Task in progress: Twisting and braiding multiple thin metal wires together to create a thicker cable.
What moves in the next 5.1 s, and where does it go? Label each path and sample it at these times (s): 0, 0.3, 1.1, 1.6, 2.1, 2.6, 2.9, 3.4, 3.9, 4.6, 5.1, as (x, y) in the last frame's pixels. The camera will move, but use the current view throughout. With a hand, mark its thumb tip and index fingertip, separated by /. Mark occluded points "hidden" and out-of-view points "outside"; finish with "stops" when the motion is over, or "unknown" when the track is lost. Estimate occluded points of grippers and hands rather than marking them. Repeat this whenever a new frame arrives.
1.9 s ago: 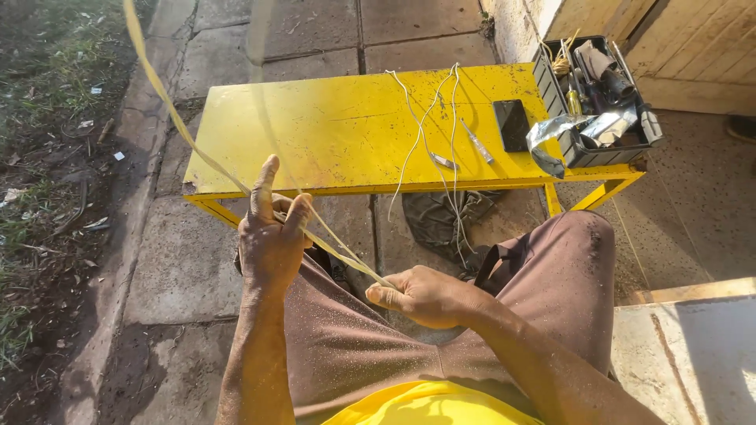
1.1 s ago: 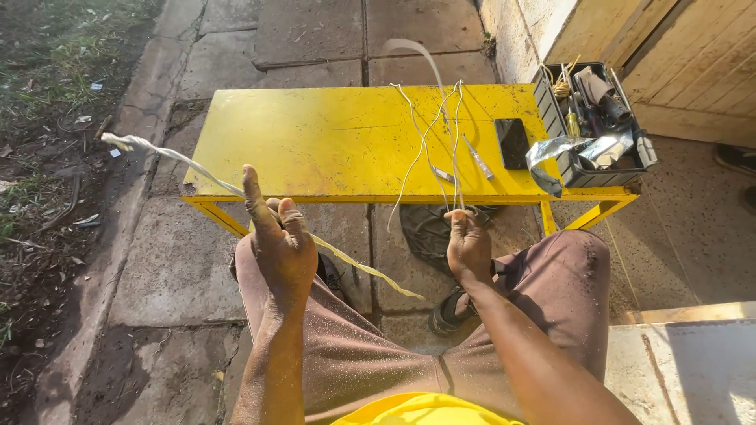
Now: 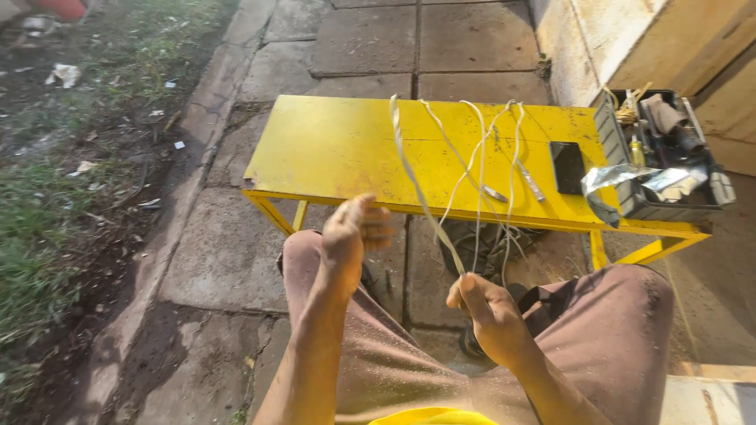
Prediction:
twisted pale wire bundle: (428, 213) (403, 294) (376, 340) (378, 344) (385, 346) (388, 350) (388, 348) (388, 353) (387, 357) (438, 248) (495, 112)
left hand: (360, 203)/(378, 197) (311, 168)/(330, 169) (289, 192)/(301, 200) (291, 187)/(300, 199) (305, 187)/(315, 200) (307, 191)/(316, 201) (316, 179)/(314, 198) (282, 195)/(304, 206) (312, 161)/(328, 184) (207, 176)/(227, 184) (209, 184)/(201, 164)
right hand: (466, 279)/(452, 309) (431, 332)/(435, 359) (393, 363)/(431, 378) (385, 363)/(417, 385) (392, 366)/(431, 382) (393, 368)/(434, 380) (393, 365)/(433, 379) (397, 372)/(431, 383) (397, 378)/(408, 397) (544, 289)/(519, 278) (617, 168)/(611, 166)

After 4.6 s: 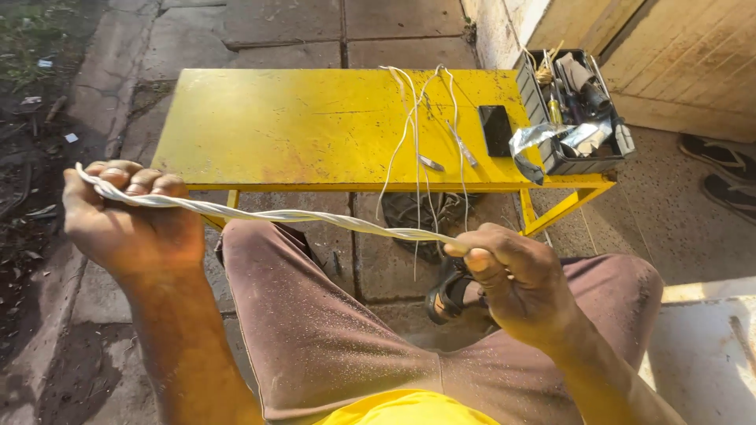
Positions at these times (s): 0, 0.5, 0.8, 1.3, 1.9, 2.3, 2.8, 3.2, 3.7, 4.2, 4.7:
twisted pale wire bundle: (366, 227) (405, 69) (388, 178) (396, 320) (387, 287) (382, 220) (308, 232) (313, 260) (261, 287) (209, 253) (184, 221)
left hand: (72, 171)/(100, 178) (64, 181)/(46, 157) (143, 179)/(146, 164) (210, 200)/(221, 180) (256, 185)/(277, 173) (169, 210)/(171, 187) (127, 189)/(140, 182) (70, 227)/(58, 205) (84, 202)/(142, 213) (121, 189)/(136, 185) (146, 192)/(160, 161)
right hand: (474, 258)/(451, 248) (533, 125)/(529, 123) (445, 198)/(457, 216) (431, 336)/(450, 334) (411, 297)/(447, 306) (472, 282)/(465, 254) (461, 283)/(465, 278) (457, 263)/(458, 277) (392, 304)/(407, 303) (364, 284)/(369, 317) (386, 258)/(376, 272)

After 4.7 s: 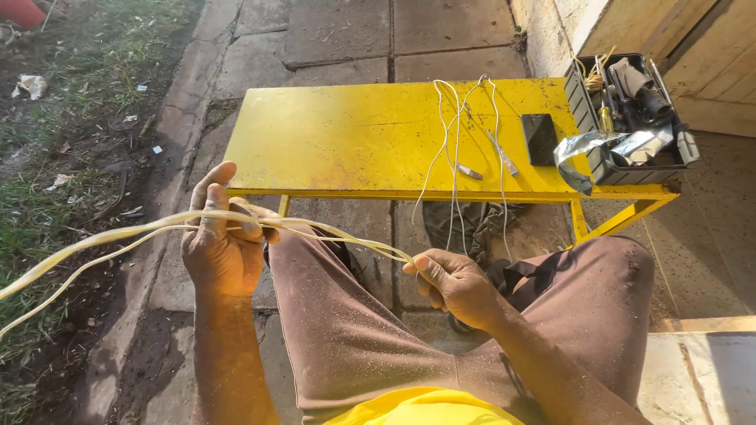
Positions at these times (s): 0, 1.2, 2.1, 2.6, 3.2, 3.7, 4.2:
twisted pale wire bundle: (242, 218) (556, 164) (538, 123) (562, 132) (483, 146) (407, 232) (341, 374)
thin pale wire strand: hidden (332, 128) (414, 165) (412, 173) stops
left hand: (215, 193)/(226, 167) (348, 148)/(341, 156) (423, 156)/(407, 139) (352, 129)/(376, 130) (271, 160)/(284, 151) (186, 126)/(207, 130) (196, 161)/(208, 164)
right hand: (419, 262)/(409, 275) (549, 248)/(541, 240) (566, 259)/(548, 254) (633, 291)/(596, 292) (614, 299)/(598, 310) (544, 312)/(550, 317) (571, 363)/(582, 374)

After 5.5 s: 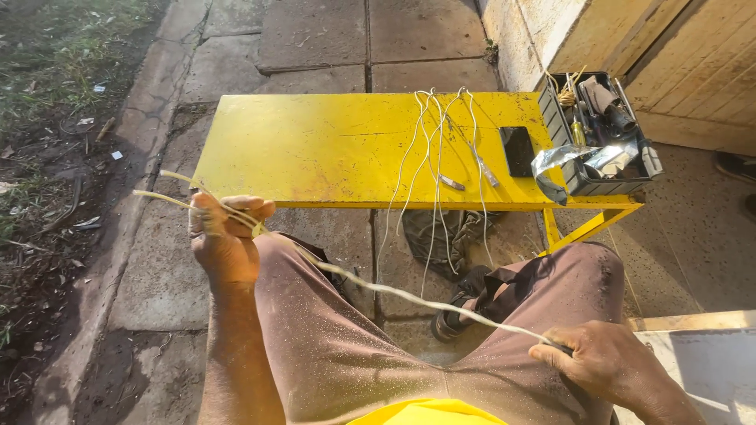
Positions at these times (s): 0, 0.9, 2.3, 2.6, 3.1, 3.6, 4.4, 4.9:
twisted pale wire bundle: (396, 292) (351, 201) (305, 282) (309, 241) (346, 220) (389, 199) (417, 189) (438, 197)
left hand: (208, 196)/(233, 202) (157, 189)/(159, 177) (207, 241)/(236, 214) (264, 221)/(269, 194) (326, 189)/(317, 154) (389, 186)/(393, 168) (423, 188)/(414, 157) (423, 181)/(424, 176)
right hand: (535, 352)/(560, 365) (506, 326)/(505, 320) (426, 331)/(444, 330) (420, 295)/(420, 325) (425, 287)/(409, 291) (431, 262)/(432, 261) (426, 265)/(423, 269) (459, 244)/(448, 247)

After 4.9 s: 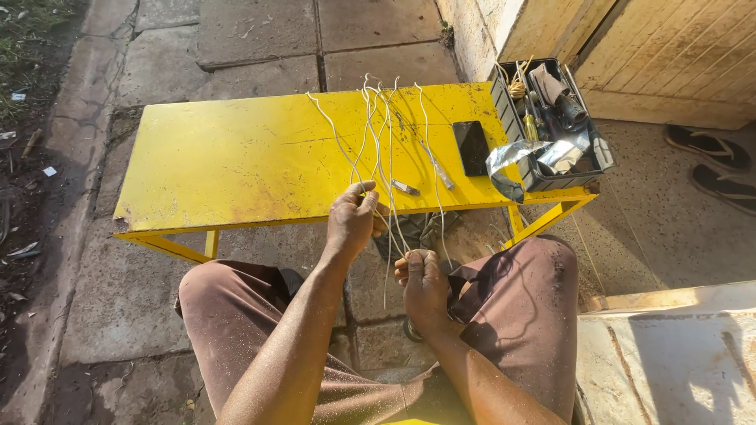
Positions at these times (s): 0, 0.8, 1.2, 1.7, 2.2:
twisted pale wire bundle: (391, 207) (442, 177) (391, 210) (435, 192) (367, 179)
thin pale wire strand: (390, 187) (390, 187) (390, 187) (390, 187) (363, 179)
thin pale wire strand: (358, 183) (361, 191) (349, 188) (372, 171) (356, 179)
thin pale wire strand: (377, 159) (377, 159) (377, 159) (377, 159) (364, 177)
thin pale wire strand: (435, 175) (435, 175) (435, 175) (435, 175) (368, 174)
thin pale wire strand: (386, 181) (386, 181) (386, 181) (386, 181) (361, 180)
left hand: (372, 192)/(374, 185) (362, 192)/(361, 186) (348, 189)/(350, 186) (405, 191)/(363, 171) (365, 191)/(363, 192)
right hand: (416, 256)/(406, 258) (401, 260)/(399, 267) (396, 263)/(399, 265) (431, 226)/(440, 224) (387, 270)/(392, 282)

